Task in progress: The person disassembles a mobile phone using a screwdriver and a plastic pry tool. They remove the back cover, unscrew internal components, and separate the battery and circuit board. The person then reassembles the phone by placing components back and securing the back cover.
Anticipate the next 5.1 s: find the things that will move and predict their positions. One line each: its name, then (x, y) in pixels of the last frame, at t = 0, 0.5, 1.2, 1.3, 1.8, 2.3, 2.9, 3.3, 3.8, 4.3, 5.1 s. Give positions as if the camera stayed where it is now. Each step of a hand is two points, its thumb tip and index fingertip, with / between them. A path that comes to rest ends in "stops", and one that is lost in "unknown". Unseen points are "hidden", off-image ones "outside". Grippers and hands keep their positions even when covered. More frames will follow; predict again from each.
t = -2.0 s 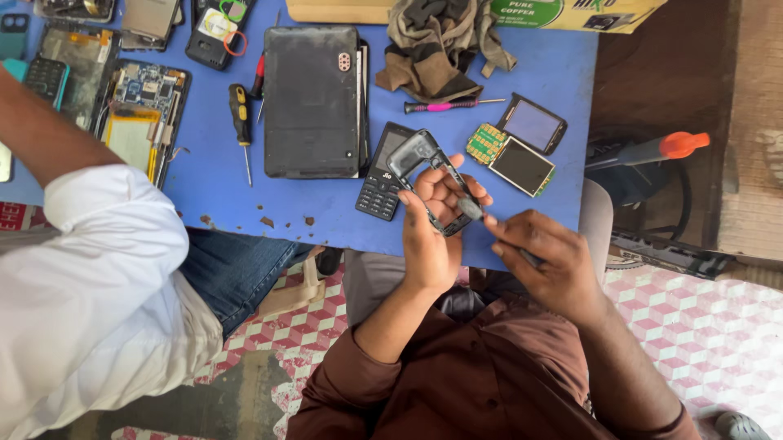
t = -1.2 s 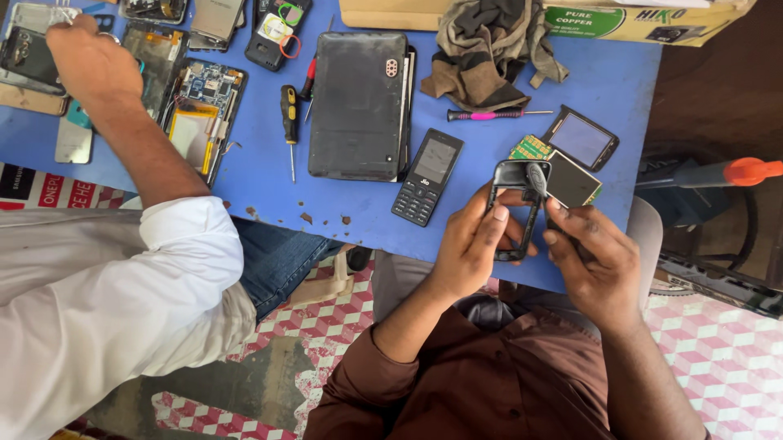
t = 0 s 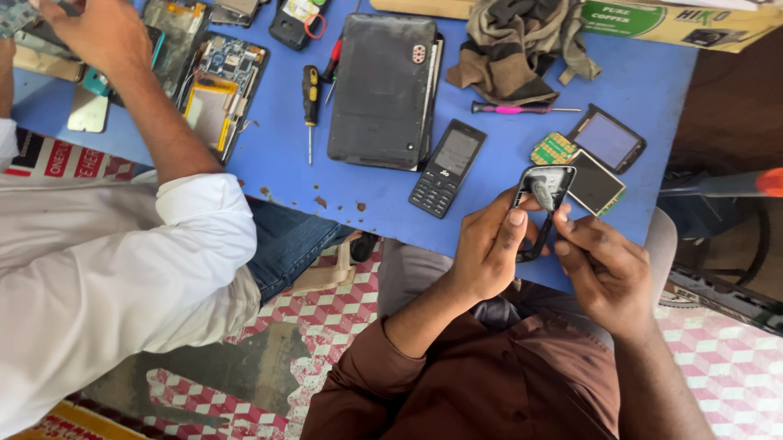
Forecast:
black plastic phone housing frame: (540, 213) (546, 211) (541, 207) (543, 207) (540, 209) (537, 214) (533, 211) (534, 213) (508, 202) (506, 190) (507, 193)
grey and white toothbrush: (570, 237) (579, 244) (569, 244) (575, 228) (562, 237) (574, 229) (566, 226) (564, 231) (638, 217) (565, 244) (553, 238)
left hand: (522, 211)/(547, 189) (516, 210)/(549, 181) (512, 213)/(543, 173) (523, 208)/(548, 177) (525, 217)/(547, 173) (527, 221)/(547, 169) (515, 206)/(538, 174) (515, 208)/(538, 173) (480, 198)/(518, 168) (475, 189)/(516, 163) (478, 191)/(510, 166)
right hand: (558, 243)/(555, 221) (568, 247)/(563, 226) (560, 253)/(558, 233) (571, 249)/(571, 224) (559, 251)/(557, 230) (569, 248)/(567, 222) (561, 244)/(560, 225) (557, 247)/(554, 228) (635, 237)/(661, 202) (556, 255)/(556, 228) (549, 251)/(544, 224)

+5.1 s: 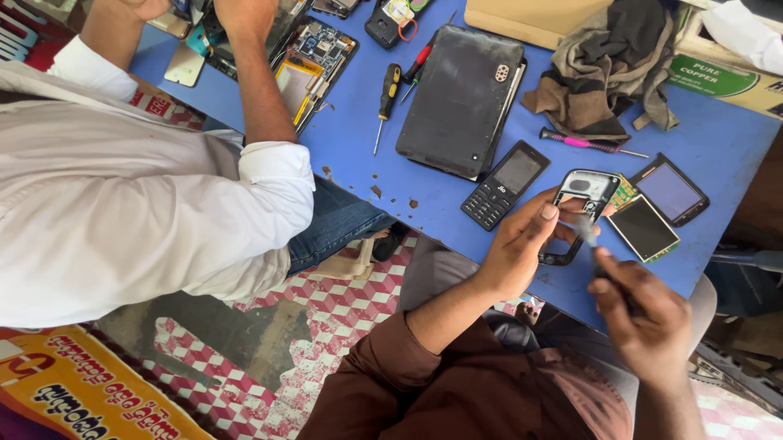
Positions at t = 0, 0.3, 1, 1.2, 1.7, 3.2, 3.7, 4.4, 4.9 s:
black plastic phone housing frame: (577, 216) (573, 217) (581, 226) (582, 231) (599, 249) (596, 244) (598, 245) (606, 238) (610, 243)
grey and white toothbrush: (609, 271) (672, 263) (641, 268) (637, 269) (665, 282) (665, 277) (667, 278) (667, 275) (672, 282)
left hand: (551, 207)/(584, 192) (562, 215)/(579, 184) (587, 250)/(571, 182) (592, 255)/(569, 187) (387, 283)/(381, 272) (652, 432)/(688, 436) (634, 424)/outside (452, 432)/(452, 425) (507, 204)/(510, 192)
right hand: (601, 284)/(603, 256) (672, 278)/(666, 261) (579, 283)/(605, 243) (576, 275)/(596, 260) (619, 273)/(620, 263) (623, 259)/(620, 257) (624, 264)/(622, 258) (626, 263)/(628, 251) (624, 266)/(627, 258)

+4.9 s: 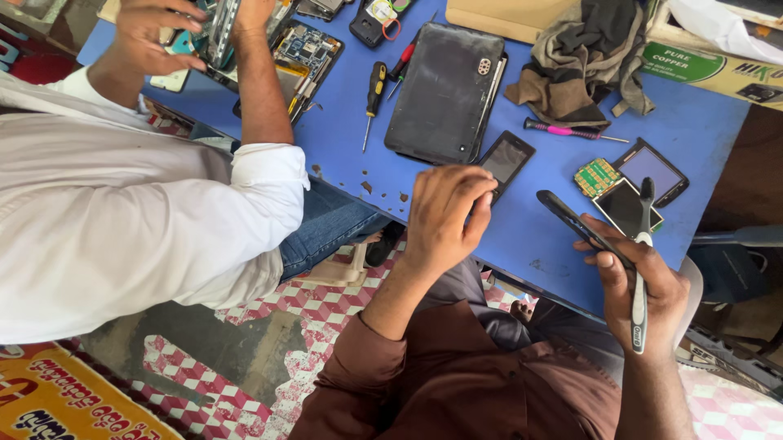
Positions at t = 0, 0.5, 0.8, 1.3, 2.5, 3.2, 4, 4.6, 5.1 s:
black plastic phone housing frame: (584, 229) (594, 225) (590, 220) (586, 220) (581, 221) (586, 221) (589, 219) (600, 211) (595, 210)
black Jio keypad phone: (494, 172) (494, 172) (494, 172) (486, 172) (485, 175) (498, 195) (433, 190) (431, 189) (442, 194)
left hand: (485, 197)/(487, 185) (490, 194)/(463, 200) (489, 192)/(464, 204) (489, 192)/(467, 196) (491, 202)/(469, 175) (484, 221)/(473, 198) (441, 215)/(436, 199) (439, 214)/(413, 166) (434, 216)/(429, 186)
right hand: (598, 250)/(601, 242) (613, 247)/(611, 240) (612, 243)/(610, 231) (605, 242)/(602, 236) (596, 244)/(598, 238) (599, 241)/(599, 238) (609, 242)/(607, 238) (612, 241)/(611, 234) (607, 236)/(606, 236)

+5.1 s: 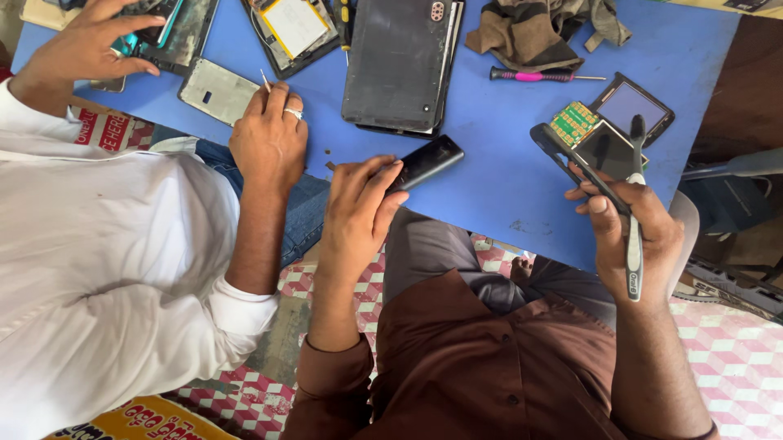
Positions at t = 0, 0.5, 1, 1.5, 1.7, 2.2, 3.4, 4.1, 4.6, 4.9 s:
black plastic phone housing frame: (579, 166) (577, 169) (584, 112) (524, 133) (522, 132) (519, 124) stops
grey and white toothbrush: (636, 203) (628, 207) (606, 142) (551, 137) (555, 133) (594, 185) (674, 204) (501, 145) (420, 136) (413, 127)
black Jio keypad phone: (416, 167) (414, 140) (433, 125) (443, 128) (450, 129) (470, 149) (482, 190) (441, 170) (427, 165) (423, 164)
left hand: (407, 194)/(398, 163) (431, 180)/(424, 159) (432, 151)/(452, 111) (418, 142)/(464, 126) (441, 146)/(466, 116) (481, 171)/(478, 124) (489, 222)/(493, 165) (450, 187)/(449, 143) (432, 175)/(429, 141) (428, 173)/(426, 140)
right hand: (592, 195)/(593, 193) (588, 200)/(589, 186) (576, 155)/(587, 135) (523, 178)/(526, 146) (515, 184)/(530, 141) (544, 238)/(556, 187) (600, 239)/(596, 185) (526, 185)/(524, 130) (465, 172)/(464, 128) (466, 162)/(457, 115)

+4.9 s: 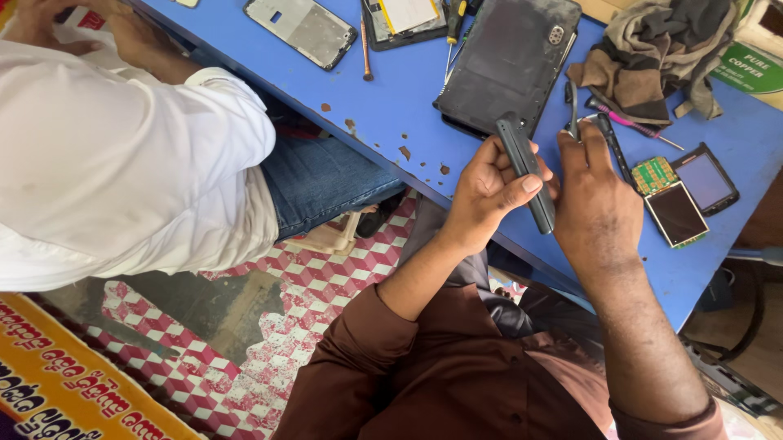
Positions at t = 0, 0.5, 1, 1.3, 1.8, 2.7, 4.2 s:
grey and white toothbrush: (574, 132) (576, 156) (601, 131) stops
black Jio keypad phone: (525, 172) (528, 173) (531, 177) (534, 177) (540, 177) stops
left hand: (533, 182)/(532, 150) (535, 182)/(532, 154) (540, 189)/(536, 156) (544, 189)/(539, 156) (548, 189)/(546, 158) (551, 194)/(549, 159) (552, 193)/(552, 155)
right hand: (555, 183)/(565, 135) (555, 192)/(568, 160) (562, 204)/(569, 190) (565, 215)/(570, 195) (565, 218)/(569, 209) (570, 214)/(566, 214) (561, 222)/(564, 206)

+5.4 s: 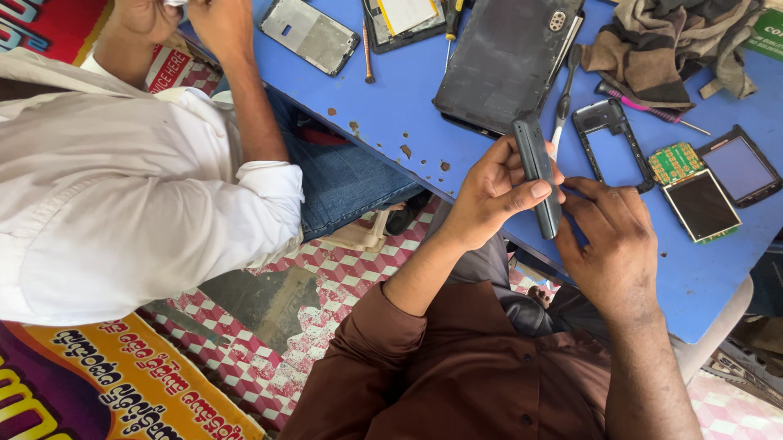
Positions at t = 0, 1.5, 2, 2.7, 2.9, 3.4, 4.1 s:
pink and black screwdriver: (644, 108) (644, 108) (633, 95) (691, 114) (755, 249) (665, 272) (670, 274)
left hand: (545, 186)/(548, 146) (533, 177)/(546, 137) (529, 176)/(542, 141) (537, 180)/(549, 141) (544, 174)/(550, 136) (559, 187)/(546, 142) (556, 184)/(547, 140)
right hand: (563, 214)/(564, 198) (686, 152)/(687, 135) (667, 150)/(667, 140) (701, 149)/(709, 131) (694, 207)/(729, 213) (622, 255)/(630, 239) (633, 254)/(635, 243)

